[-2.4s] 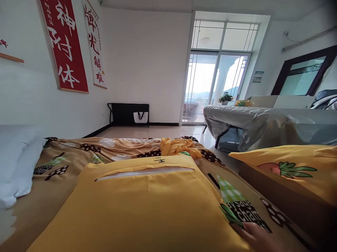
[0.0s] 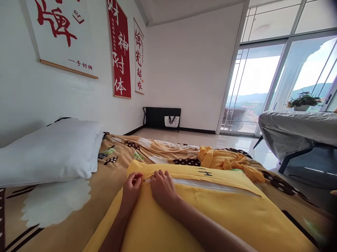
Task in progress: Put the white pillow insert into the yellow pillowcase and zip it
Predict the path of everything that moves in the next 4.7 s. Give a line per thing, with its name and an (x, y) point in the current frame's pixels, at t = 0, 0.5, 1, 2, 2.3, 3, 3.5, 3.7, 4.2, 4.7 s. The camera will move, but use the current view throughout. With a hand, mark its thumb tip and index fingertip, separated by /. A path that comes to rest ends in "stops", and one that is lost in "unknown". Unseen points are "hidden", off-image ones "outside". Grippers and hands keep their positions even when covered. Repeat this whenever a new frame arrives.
yellow pillowcase with white insert: (192, 213) (190, 211) (192, 212) (188, 220) (187, 220) (188, 220) (191, 217) (192, 218) (190, 221) (189, 223)
left hand: (140, 178)/(142, 176) (143, 183)/(144, 180) (142, 183)/(144, 184) (142, 180)/(144, 179) (142, 179)/(144, 182) (142, 179)/(144, 181) (145, 176)/(148, 177) (147, 176)/(148, 178) (145, 174)/(146, 179) (145, 173)/(145, 178)
right hand: (154, 183)/(152, 182) (149, 182)/(147, 184) (145, 182)/(144, 184) (145, 176)/(144, 178) (145, 177)/(144, 180) (159, 180)/(160, 183) (158, 191)/(153, 190) (154, 189)/(155, 193) (149, 180)/(148, 181) (155, 179)/(152, 180)

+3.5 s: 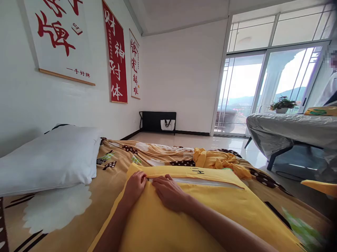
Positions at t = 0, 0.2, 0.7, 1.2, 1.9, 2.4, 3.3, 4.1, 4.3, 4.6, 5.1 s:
yellow pillowcase with white insert: (187, 211) (188, 212) (186, 215) (185, 216) (185, 215) (184, 216) (184, 225) (182, 224) (183, 222) (182, 215) (196, 205)
left hand: (145, 178)/(148, 178) (146, 177)/(147, 179) (145, 175)/(146, 180) (145, 174)/(145, 179) (144, 174)/(146, 179) (144, 174)/(145, 179) (177, 170)/(177, 176) (176, 173)/(176, 179) (176, 173)/(175, 179) (176, 173)/(175, 180) (213, 188)/(219, 183)
right hand: (157, 190)/(152, 189) (153, 188)/(154, 192) (149, 181)/(148, 182) (154, 179)/(151, 181) (163, 177)/(163, 182) (178, 178)/(177, 181) (184, 175)/(182, 175) (208, 183)/(207, 186) (219, 186)/(219, 189) (230, 188)/(231, 191) (234, 190)/(233, 197)

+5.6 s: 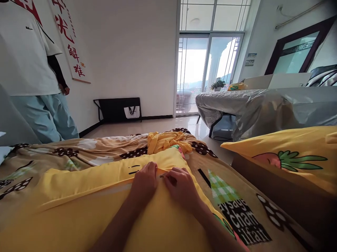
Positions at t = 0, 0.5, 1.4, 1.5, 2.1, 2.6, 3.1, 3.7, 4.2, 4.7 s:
yellow pillowcase with white insert: (116, 209) (116, 211) (120, 212) (122, 213) (123, 213) stops
left hand: (154, 168)/(156, 172) (162, 177)/(158, 178) (167, 175)/(168, 175) (175, 173)/(177, 176) (176, 172)/(176, 175) (182, 175)/(180, 179) (184, 177)/(180, 179) (178, 175)/(177, 177) (176, 178)/(176, 179) (177, 180)/(177, 179)
right hand: (167, 177)/(167, 184) (179, 176)/(180, 184) (184, 178)/(183, 186) (185, 177)/(183, 185) (187, 175)/(187, 180) (186, 176)/(186, 182) (186, 176)/(186, 182) (183, 176)/(189, 184) (184, 178)/(186, 183) (182, 178)/(185, 182)

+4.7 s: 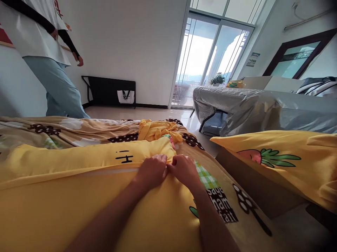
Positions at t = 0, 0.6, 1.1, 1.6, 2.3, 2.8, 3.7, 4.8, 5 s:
yellow pillowcase with white insert: (106, 197) (107, 197) (106, 198) (106, 198) (106, 200) (99, 206) (83, 225) (91, 227) (93, 229)
left hand: (165, 166)/(165, 166) (165, 163)/(163, 164) (162, 158)/(166, 161) (161, 157)/(164, 157) (159, 162)/(164, 157) (40, 174)/(44, 172) (88, 182)/(100, 165) (11, 208)/(17, 184) (11, 209)/(15, 187)
right hand: (170, 165)/(172, 169) (171, 163)/(172, 164) (167, 164)/(164, 164) (167, 163)/(166, 166) (164, 161)/(163, 159) (162, 158)/(165, 161) (79, 195)/(88, 167) (166, 173)/(162, 163) (166, 173)/(163, 163)

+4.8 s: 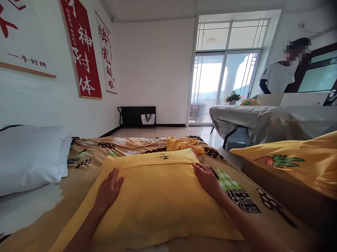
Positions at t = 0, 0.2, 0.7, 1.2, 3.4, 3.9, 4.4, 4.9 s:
yellow pillowcase with white insert: (155, 196) (156, 197) (156, 197) (151, 195) (158, 195) (158, 192) (158, 188) (156, 192)
left hand: (121, 178)/(117, 169) (121, 178)/(116, 171) (121, 178)/(117, 173) (143, 152)/(146, 149) (109, 180)/(109, 188) unknown
right hand: (196, 169)/(192, 164) (196, 169)/(192, 165) (195, 170)/(191, 165) (158, 156)/(153, 153) (209, 180)/(208, 185) unknown

